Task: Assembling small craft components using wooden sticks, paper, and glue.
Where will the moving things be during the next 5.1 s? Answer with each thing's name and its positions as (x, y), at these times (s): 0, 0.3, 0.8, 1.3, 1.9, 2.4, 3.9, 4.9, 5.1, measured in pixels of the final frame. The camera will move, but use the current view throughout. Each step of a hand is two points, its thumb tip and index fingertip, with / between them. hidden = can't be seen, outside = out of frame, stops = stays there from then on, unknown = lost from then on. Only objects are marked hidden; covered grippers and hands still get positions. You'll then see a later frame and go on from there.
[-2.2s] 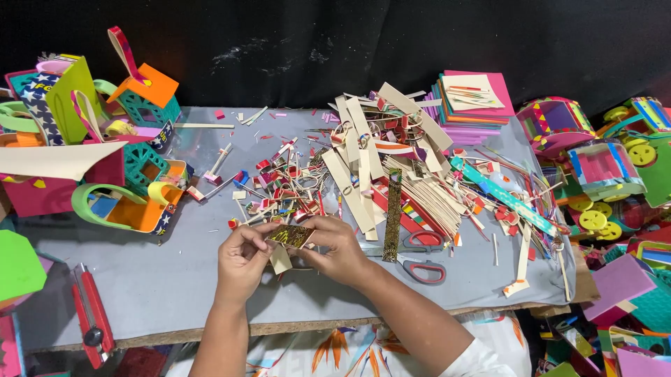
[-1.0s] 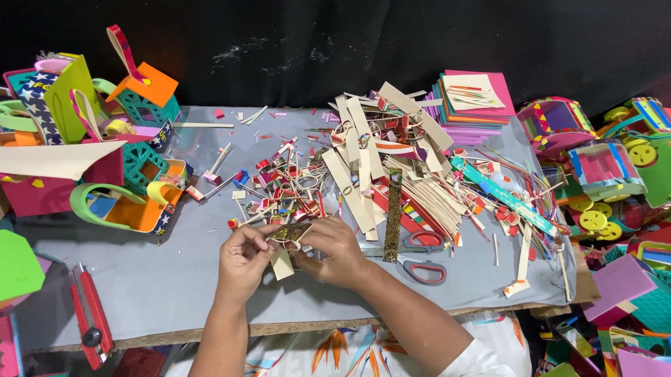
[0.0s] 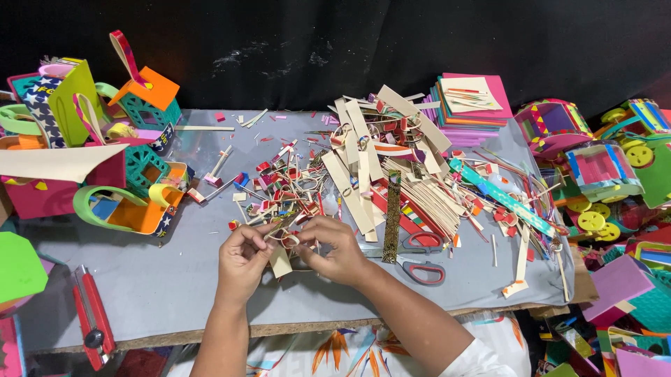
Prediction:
gold glitter and cream strip with loops: (285, 230) (286, 230) (286, 230) (287, 231) (283, 232) (292, 234) (301, 231) (285, 233) (283, 233)
left hand: (272, 240)/(260, 248) (274, 240)/(262, 248) (274, 240)/(260, 248) (277, 242)/(262, 250) (276, 243)/(263, 249) (278, 239)/(274, 221) (284, 255)/(286, 227) (297, 253)/(281, 218) (302, 254)/(291, 221)
right hand: (294, 245)/(295, 244) (294, 243)/(293, 244) (295, 243)/(293, 246) (291, 250)/(291, 249) (296, 249)/(297, 248) (298, 257)/(303, 257) (329, 236)/(322, 233) (327, 238)/(320, 226) (325, 238)/(317, 225)

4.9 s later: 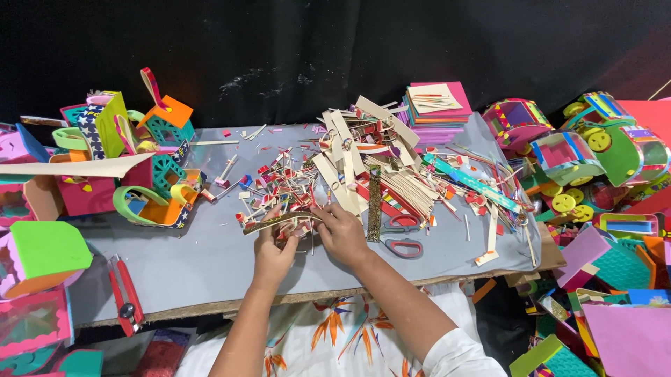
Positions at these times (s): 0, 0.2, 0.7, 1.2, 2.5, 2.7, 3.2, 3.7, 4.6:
gold glitter and cream strip with loops: (283, 219) (282, 219) (283, 214) (290, 209) (369, 111) stops
cream strip with pink loop: hidden hidden hidden hidden (354, 170) (378, 152) (278, 228) (245, 223) (233, 228)
left hand: (295, 236)/(280, 207) (299, 237)/(288, 210) (259, 227)/(237, 214) (263, 222)/(259, 216) (248, 225)/(243, 219) (254, 224)/(253, 221) (275, 228)/(281, 215) (238, 220)/(244, 212) (216, 223)/(231, 211)
right hand: (320, 222)/(313, 212) (318, 222)/(311, 212) (324, 220)/(316, 208) (329, 213)/(321, 204) (358, 178)/(355, 174) (371, 166)/(369, 162) (288, 230)/(285, 228) (327, 215)/(335, 201) (323, 223)/(318, 213)

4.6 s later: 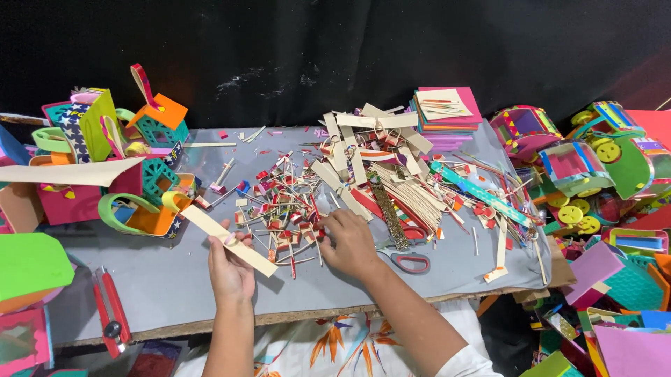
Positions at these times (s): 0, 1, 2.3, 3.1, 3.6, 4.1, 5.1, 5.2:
cream strip with pink loop: (229, 241) (259, 238) (261, 249) (261, 248) (265, 249) (254, 243) (260, 238) (261, 238)
stick with red foam loop ends: hidden (310, 244) (288, 242) (289, 239) (286, 242) (295, 270) stops
left hand: (210, 236)/(227, 222) (240, 231)/(251, 221) (281, 239)/(277, 231) (285, 236)/(281, 229) (284, 239)/(283, 233) (242, 235)/(262, 228) (247, 236)/(265, 225) (250, 234)/(267, 225)
right hand: (325, 237)/(320, 226) (316, 248)/(300, 243) (292, 248)/(284, 248) (290, 243)/(299, 225) (290, 247)/(287, 242) (294, 278)/(289, 272) (299, 274)/(297, 274) (299, 269)/(294, 267)

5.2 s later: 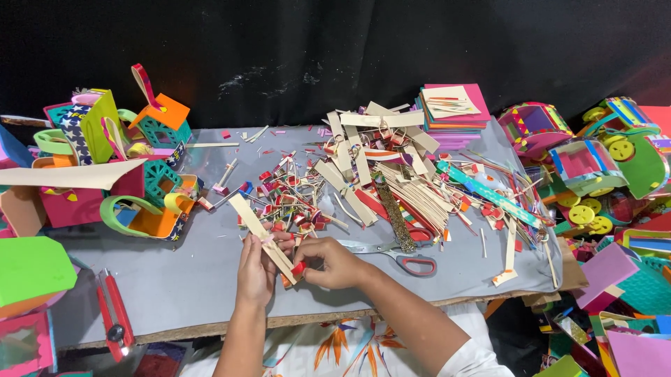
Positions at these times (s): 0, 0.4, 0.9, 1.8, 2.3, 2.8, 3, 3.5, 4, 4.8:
cream strip with pink loop: (264, 239) (283, 232) (273, 235) (255, 232) (282, 236) (283, 235) (284, 234) (279, 233) stops
stick with red foam loop ends: (299, 270) (305, 294) (305, 294) hidden hidden hidden hidden hidden hidden hidden
thin stick with red foam loop: hidden hidden hidden (327, 219) (294, 243) (292, 247) (292, 245) (287, 239) (288, 243) (294, 252)
left hand: (252, 235)/(270, 225) (293, 242)/(296, 230) (284, 238)/(281, 223) (267, 240)/(265, 222) (293, 247)/(294, 229) (280, 244)/(293, 233) (282, 244)/(296, 227) (280, 244)/(288, 225) (281, 243)/(285, 224) (278, 244)/(278, 224)
right hand: (302, 271)/(297, 269) (309, 243)/(299, 239) (299, 251)/(287, 233) (328, 223)/(328, 212) (300, 245)/(297, 240) (299, 248)/(296, 243) (298, 249)/(292, 247) (297, 247)/(289, 247) (294, 251)/(293, 241) (339, 210)/(338, 190)

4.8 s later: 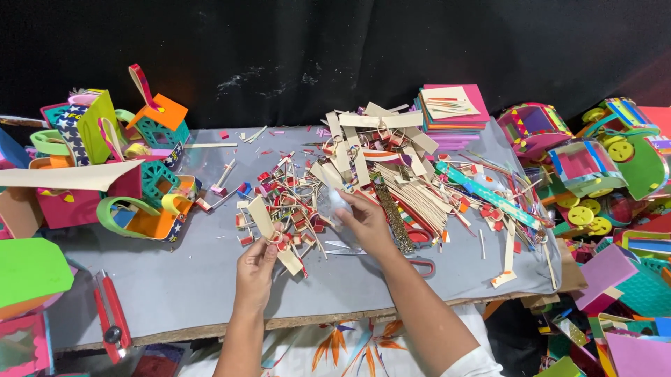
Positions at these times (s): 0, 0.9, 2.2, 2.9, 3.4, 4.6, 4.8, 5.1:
small white glue bottle: (338, 202) (342, 214) (342, 218) stops
right hand: (337, 212)/(337, 191) (336, 217)/(340, 210) (334, 223)/(339, 221) (335, 223)/(339, 223) stops

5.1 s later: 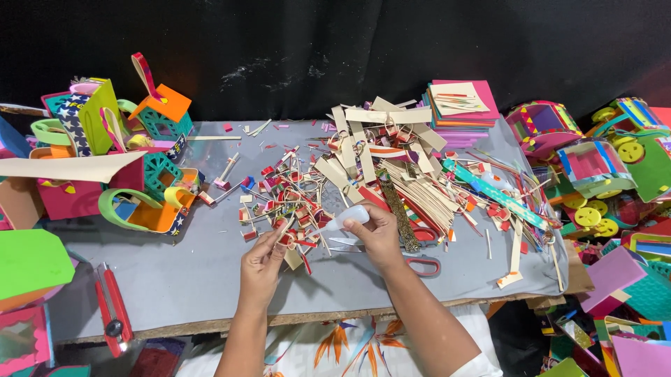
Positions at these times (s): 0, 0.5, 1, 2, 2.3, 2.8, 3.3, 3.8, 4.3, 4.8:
small white glue bottle: (349, 218) (356, 207) (336, 194) (333, 200) stops
left hand: (281, 243)/(280, 224) (275, 243)/(272, 226) (283, 244)/(280, 225) (282, 243)/(292, 239) (282, 242)/(288, 227) (285, 243)/(287, 225) (285, 247)/(282, 226) (289, 248)/(295, 233) stops
right hand: (344, 222)/(348, 221) (350, 209)/(359, 201) (333, 198)/(341, 174) (343, 211)/(346, 178) (343, 224)/(341, 215) (309, 251)/(312, 238) (309, 245)/(308, 238) (312, 246)/(311, 241) (309, 249)/(308, 247) (305, 254)/(305, 252)

